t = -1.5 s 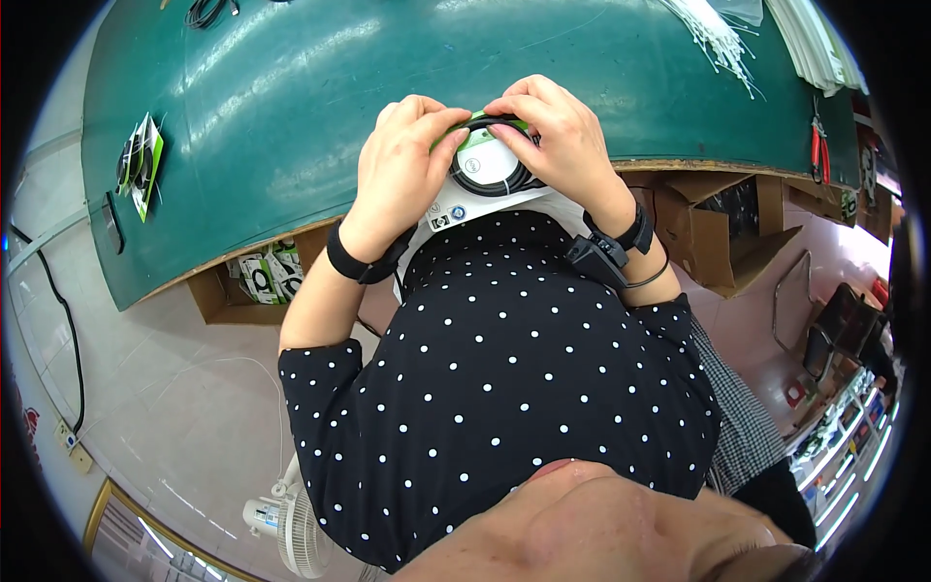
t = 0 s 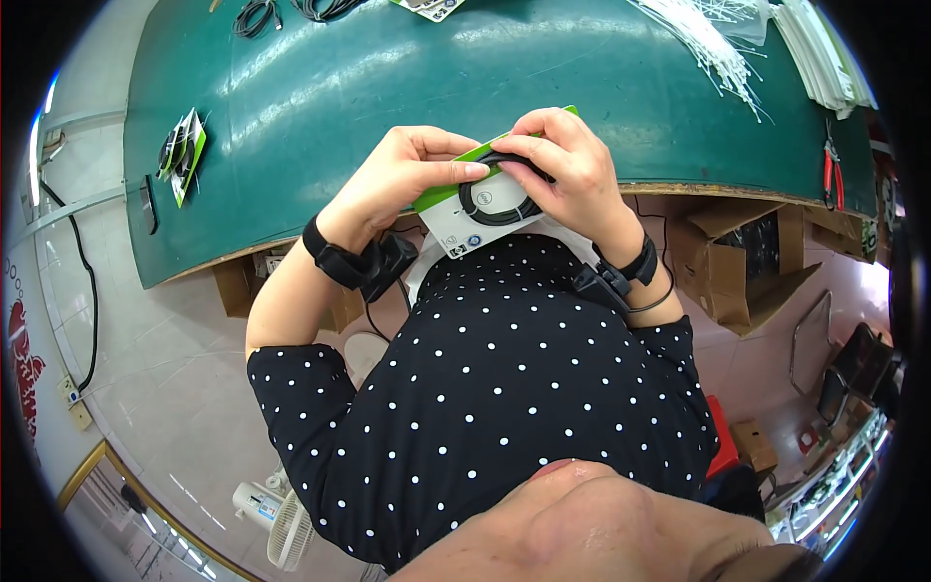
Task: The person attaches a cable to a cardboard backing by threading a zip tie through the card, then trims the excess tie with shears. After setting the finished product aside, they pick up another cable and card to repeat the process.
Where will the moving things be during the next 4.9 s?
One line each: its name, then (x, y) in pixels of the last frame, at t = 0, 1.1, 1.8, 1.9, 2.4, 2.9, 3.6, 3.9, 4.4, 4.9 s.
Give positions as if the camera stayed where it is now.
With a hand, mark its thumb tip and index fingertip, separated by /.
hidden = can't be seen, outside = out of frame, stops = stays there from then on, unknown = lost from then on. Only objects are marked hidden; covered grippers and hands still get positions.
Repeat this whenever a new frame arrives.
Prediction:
green and white backing card: (487, 196) (479, 184) (483, 130) (476, 124) (478, 142) (482, 121) (509, 158) (506, 183) (518, 198) (513, 202)
coiled black cable: (499, 189) (487, 194) (474, 147) (473, 142) (475, 149) (474, 141) (489, 174) (491, 199) (497, 214) (501, 218)
white zip tie: hidden hidden hidden hidden hidden hidden hidden hidden (658, 35) (635, 52)
left hand: (483, 175)/(488, 163) (470, 187)/(472, 162) (434, 142)/(437, 119) (430, 137)/(435, 115) (441, 131)/(441, 101) (447, 129)/(441, 105) (444, 163)/(440, 141) (451, 189)/(449, 168) (459, 203)/(459, 184) (464, 208)/(464, 189)
right hand: (513, 160)/(506, 144) (503, 178)/(506, 170) (522, 113)/(525, 79) (527, 108)/(529, 74) (482, 117)/(460, 96) (485, 116)/(461, 96) (661, 13)/(667, 9) (675, 20)/(680, 15) (671, 19)/(668, 17) (641, 43)/(631, 28)

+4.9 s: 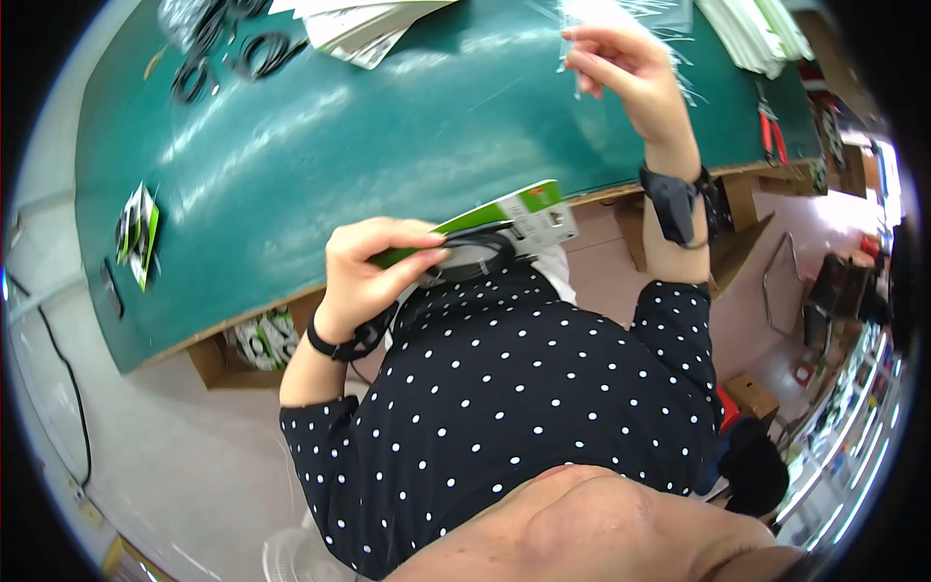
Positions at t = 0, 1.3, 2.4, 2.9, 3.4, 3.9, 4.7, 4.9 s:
green and white backing card: (477, 237) (487, 258) (485, 246) (485, 253) (488, 236) (471, 199) (402, 154) (402, 159)
coiled black cable: (468, 255) (482, 269) (470, 264) (478, 264) (474, 254) (455, 219) (405, 178) (411, 175)
white zip tie: (572, 70) (470, 224) hidden hidden hidden (393, 185) (365, 172) (365, 162)
left hand: (431, 251)/(428, 234) (449, 285)/(448, 278) (434, 269)/(428, 231) (443, 268)/(439, 244) (437, 238)/(436, 217) (406, 212)/(403, 190) (377, 219)/(374, 211) (375, 220)/(378, 210)
right hand: (577, 59)/(566, 46) (489, 193)/(477, 196) (494, 223)/(473, 209) (490, 240)/(466, 221) (506, 223)/(476, 188) (470, 214)/(456, 166) (419, 212)/(415, 204) (410, 219)/(412, 215)

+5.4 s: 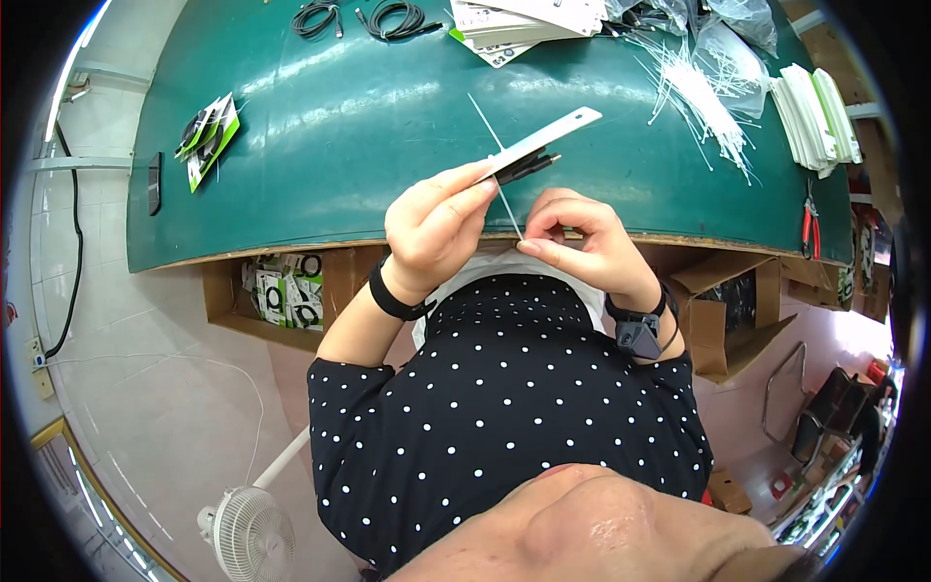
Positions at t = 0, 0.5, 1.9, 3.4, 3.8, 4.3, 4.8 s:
green and white backing card: (521, 150) (531, 191) hidden (541, 176) (532, 178) (518, 158) (505, 132)
coiled black cable: (521, 167) (521, 198) hidden (528, 188) (519, 189) (507, 169) (505, 143)
white zip tie: (503, 196) (508, 189) (516, 206) (490, 163) (482, 166) (469, 149) (469, 141)
right hand: (530, 249)/(534, 240) (529, 221)/(526, 212) (533, 217)/(531, 210) (534, 192)/(535, 147) (533, 180)/(531, 139) (527, 165)/(521, 124) (546, 116)/(550, 94)

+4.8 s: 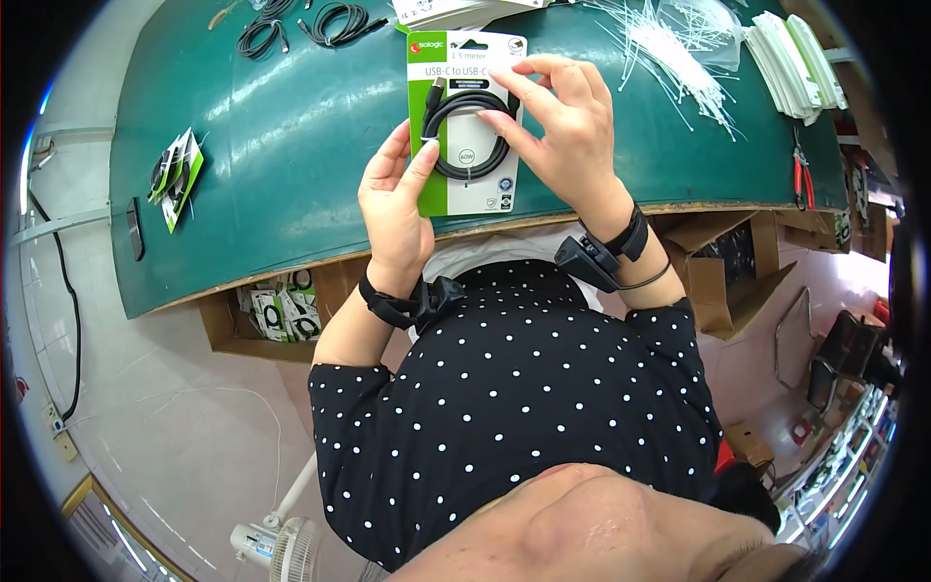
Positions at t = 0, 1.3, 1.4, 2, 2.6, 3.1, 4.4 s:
green and white backing card: (465, 124) (470, 137) (471, 136) (477, 140) (472, 129) (457, 111) (461, 111)
coiled black cable: (467, 135) (478, 138) (479, 138) (485, 134) (479, 124) (458, 102) (464, 110)
right hand: (506, 101)/(505, 77) (514, 161)/(507, 139) (510, 170)/(497, 152) (528, 173)/(515, 160) (510, 146)/(520, 96) (513, 137)/(498, 112) (518, 148)/(504, 125)

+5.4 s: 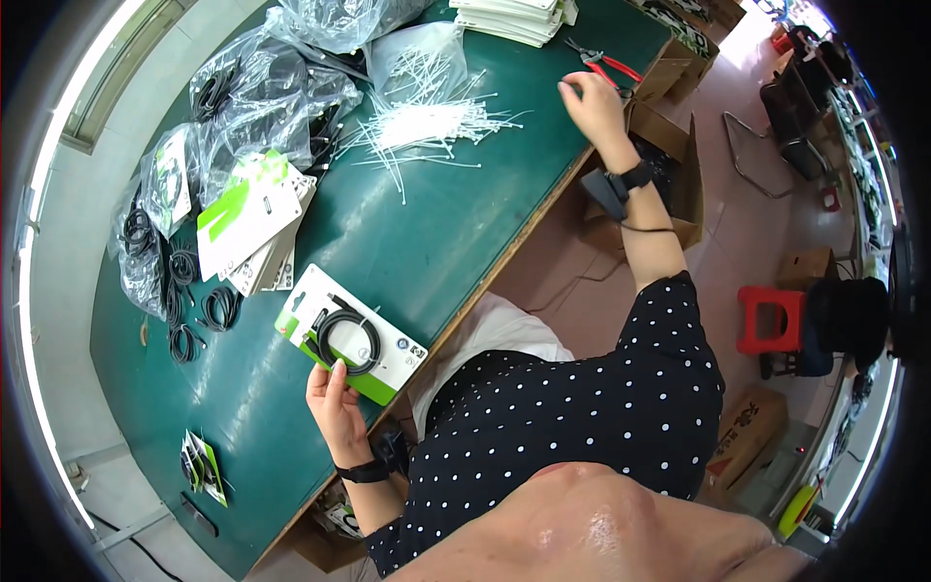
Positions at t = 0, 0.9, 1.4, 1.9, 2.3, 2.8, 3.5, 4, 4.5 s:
green and white backing card: (351, 335) (331, 325) (333, 338) (334, 341) (337, 342) (331, 343) (338, 342) stops
coiled black cable: (348, 340) (322, 328) (328, 343) (332, 345) (329, 344) (327, 346) (334, 340) (338, 338) (344, 335)
red-handled shears: (601, 63) (594, 66) (378, 277) (377, 290) (384, 289) (377, 291) (380, 291) (363, 329) hidden
left hand: (337, 366)/(333, 349) (317, 351)/(320, 336) (324, 367)/(324, 348) (323, 368)/(321, 348) (323, 366)/(325, 346) (320, 367)/(321, 348) (328, 363)/(327, 344) (347, 368)/(325, 342) (351, 363)/(329, 337)
right hand: (563, 86)/(568, 78) (597, 66)/(594, 58) (420, 268)/(377, 248) (420, 274)/(373, 261) (429, 277)/(385, 265) (423, 276)/(377, 264) (424, 277)/(381, 262) (405, 304)/(362, 288) unknown

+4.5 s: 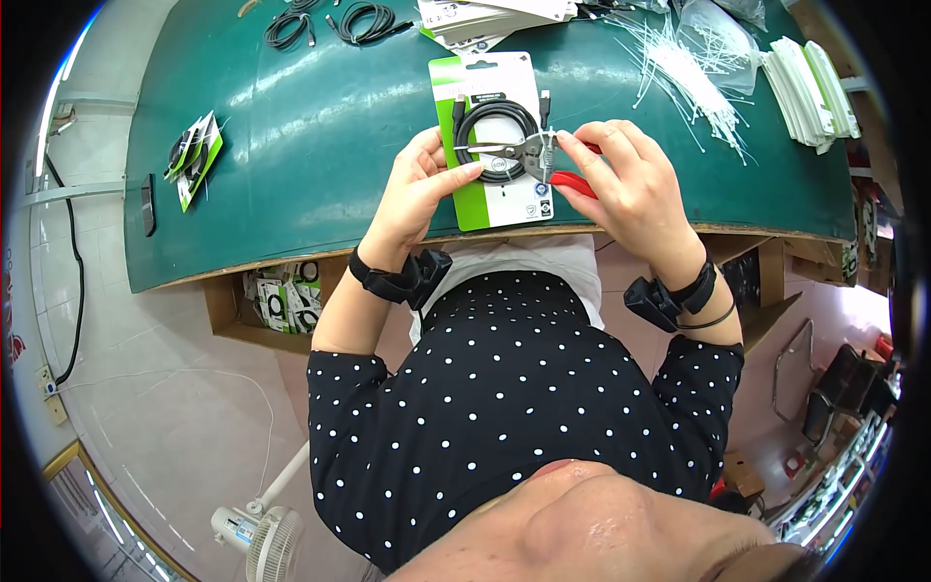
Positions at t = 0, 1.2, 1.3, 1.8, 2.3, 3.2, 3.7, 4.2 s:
green and white backing card: (492, 141) (453, 108) (439, 100) outside hidden hidden hidden hidden
coiled black cable: (496, 140) (445, 142) (430, 136) (335, 105) (365, 115) (338, 127) (335, 127) (345, 119)
white zip tie: (463, 148) hidden hidden hidden (442, 98) (442, 98) (438, 93) outside
left hand: (479, 168)/(474, 128) (423, 132)/(434, 115) (410, 126)/(423, 111) (310, 101)/(323, 82) (363, 109)/(371, 85) (334, 120)/(337, 101) (341, 121)/(350, 99) (341, 110)/(351, 91)

